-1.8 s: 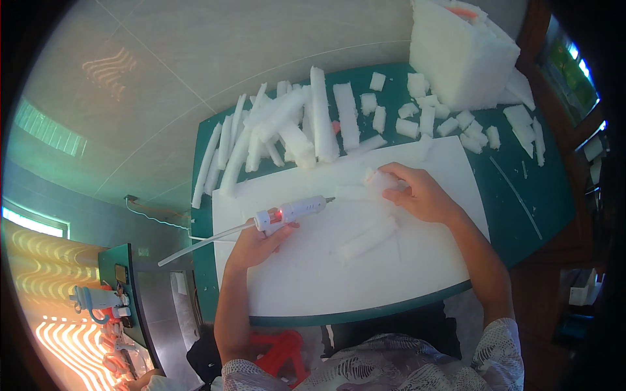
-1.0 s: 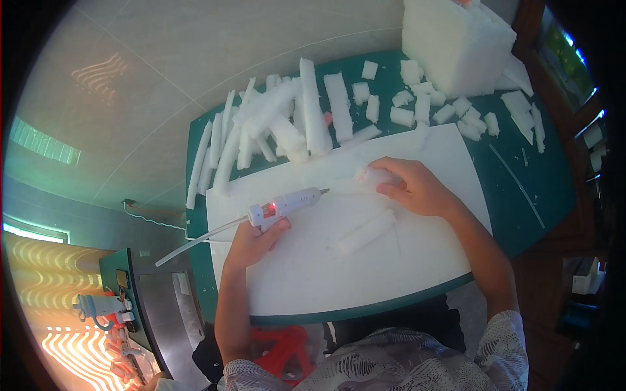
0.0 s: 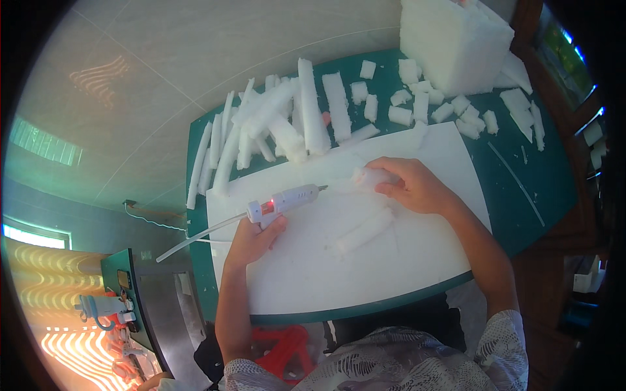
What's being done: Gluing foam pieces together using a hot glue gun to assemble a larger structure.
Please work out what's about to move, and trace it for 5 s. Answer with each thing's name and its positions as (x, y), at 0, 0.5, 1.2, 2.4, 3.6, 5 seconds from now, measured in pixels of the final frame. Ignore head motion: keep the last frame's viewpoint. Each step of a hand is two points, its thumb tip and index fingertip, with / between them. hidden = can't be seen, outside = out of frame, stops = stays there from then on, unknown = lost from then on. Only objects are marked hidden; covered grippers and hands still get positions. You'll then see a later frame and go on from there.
small white foam block: (373, 177) (373, 175) (375, 172) (398, 124) (423, 131) (357, 164)
left hand: (283, 219)/(280, 225) (282, 214)/(285, 210) (284, 211)/(287, 205) stops
right hand: (379, 188)/(368, 169) (379, 187)/(369, 168) (381, 184)/(368, 164) (408, 136)/(400, 121) (419, 128)/(417, 120) (354, 178)/(346, 160)

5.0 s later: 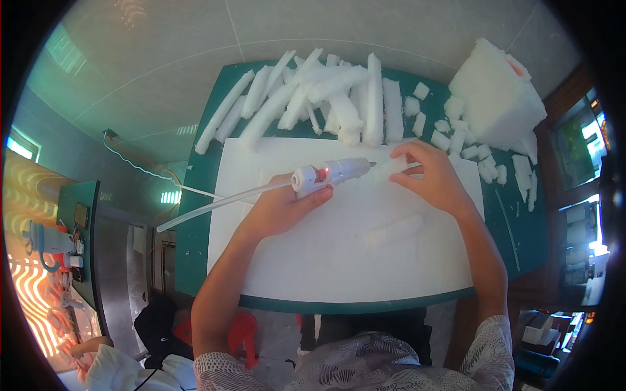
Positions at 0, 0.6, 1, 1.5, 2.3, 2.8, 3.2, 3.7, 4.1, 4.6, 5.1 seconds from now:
small white foam block: (404, 167) (395, 168) (390, 164) stops
right hand: (397, 179)/(395, 160) (395, 179)/(393, 162) (390, 178)/(384, 154) (388, 183)/(389, 162) (385, 179)/(389, 166) stops

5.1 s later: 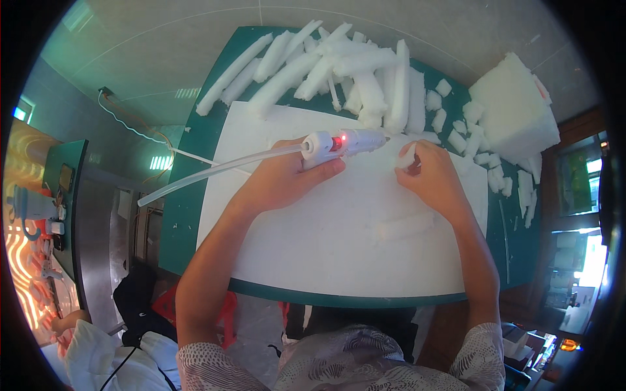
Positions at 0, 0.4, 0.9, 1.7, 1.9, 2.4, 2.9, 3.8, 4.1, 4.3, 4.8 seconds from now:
white hot glue gun: (342, 144) (343, 144) (344, 144) (345, 144) (344, 145) (341, 145) (341, 145) (333, 145) (333, 145) (330, 145) (328, 146)
flat white foam strip: (386, 156) (386, 156) (386, 156) (386, 156) (386, 156) (386, 156) (386, 156) (405, 174) (404, 172) (405, 172) (388, 175)
small white foam block: (406, 158) (407, 159) (406, 158) (406, 159) (406, 158) (408, 161) (408, 160) (414, 194) (414, 198) (417, 197) (416, 189)
left hand: (340, 165)/(334, 159) (342, 166)/(334, 159) (342, 167)/(335, 160) (342, 169)/(331, 160) (342, 170)/(331, 160) (340, 166)/(331, 160) (340, 166)/(331, 160) (334, 165)/(324, 161) stops
right hand: (401, 171)/(407, 161) (400, 171)/(407, 161) (400, 171)/(406, 161) (400, 173)/(407, 163) (400, 173)/(406, 163) (400, 176)/(406, 159) (403, 179)/(407, 148) (429, 199)/(404, 191) (433, 212)/(425, 175) (397, 212)/(424, 166) (403, 206)/(426, 161)

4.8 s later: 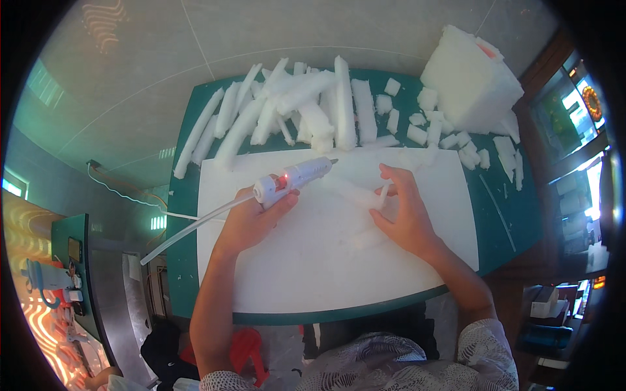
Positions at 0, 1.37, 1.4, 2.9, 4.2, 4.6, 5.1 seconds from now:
white hot glue gun: (290, 180) (292, 195) (292, 193) (289, 203) (278, 203) stops
flat white foam strip: (353, 190) (360, 201) (360, 201) (361, 202) (349, 204) stops
left hand: (293, 198)/(289, 193) (280, 216)/(278, 210) (280, 216)/(278, 211) (274, 226)/(271, 217) (225, 240)/(232, 215) (381, 155)/(386, 150) (389, 158)/(397, 149)
right hand: (376, 213)/(383, 166) (392, 209)/(390, 170) (392, 209)/(390, 169) (389, 210)/(387, 170) (378, 213)/(375, 178) stops

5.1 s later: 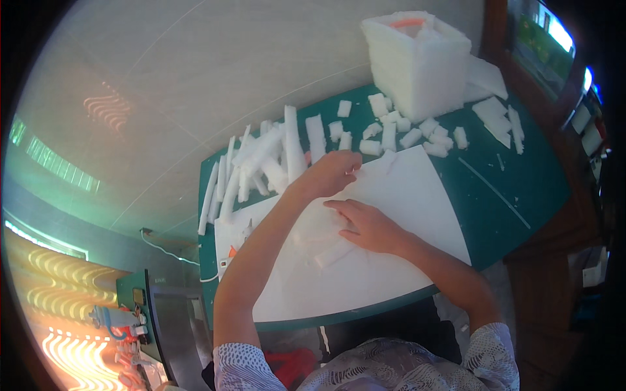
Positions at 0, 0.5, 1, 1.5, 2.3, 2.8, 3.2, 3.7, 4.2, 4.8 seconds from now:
small white foam block: (360, 173) (277, 232) (277, 237) (285, 235) (288, 240) stops
left hand: (352, 179)/(357, 168) (278, 235)/(281, 223) (288, 244)/(283, 233) (292, 243)/(288, 231) (294, 248)/(291, 236) (293, 248)/(293, 234) (293, 248)/(294, 235) (295, 248)/(294, 235) (296, 247)/(295, 235) (301, 250)/(295, 231)

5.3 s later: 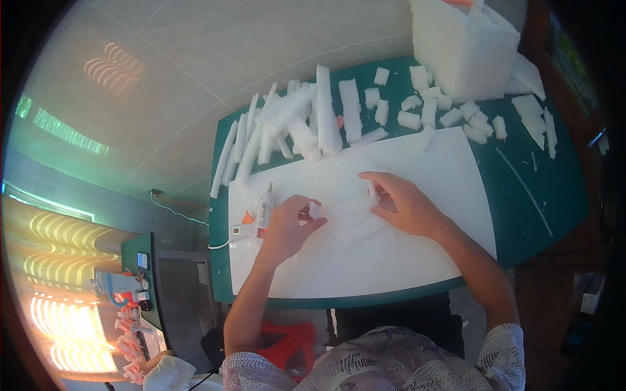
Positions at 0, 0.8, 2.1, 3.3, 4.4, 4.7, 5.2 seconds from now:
flat white foam strip: (345, 205) (346, 205) (345, 206) (345, 204) (347, 202) (344, 194) (377, 201)
small white foam block: (373, 193) (372, 193) (372, 194) (371, 192) (378, 179) (363, 169) (392, 188)
small white foam block: (314, 209) (315, 208) (315, 208) (314, 208) (321, 194) (320, 190) (358, 190)
left hand: (323, 222)/(316, 205) (324, 221)/(315, 209) (322, 220)/(315, 211) (324, 221)/(319, 198) (332, 214)/(310, 187) (340, 212)/(315, 190) (361, 216)/(355, 199)
right hand: (377, 211)/(363, 179) (375, 213)/(362, 179) (373, 212)/(362, 180) (375, 211)/(363, 178) (372, 215)/(364, 168) (378, 202)/(383, 154) (382, 207)/(378, 182)

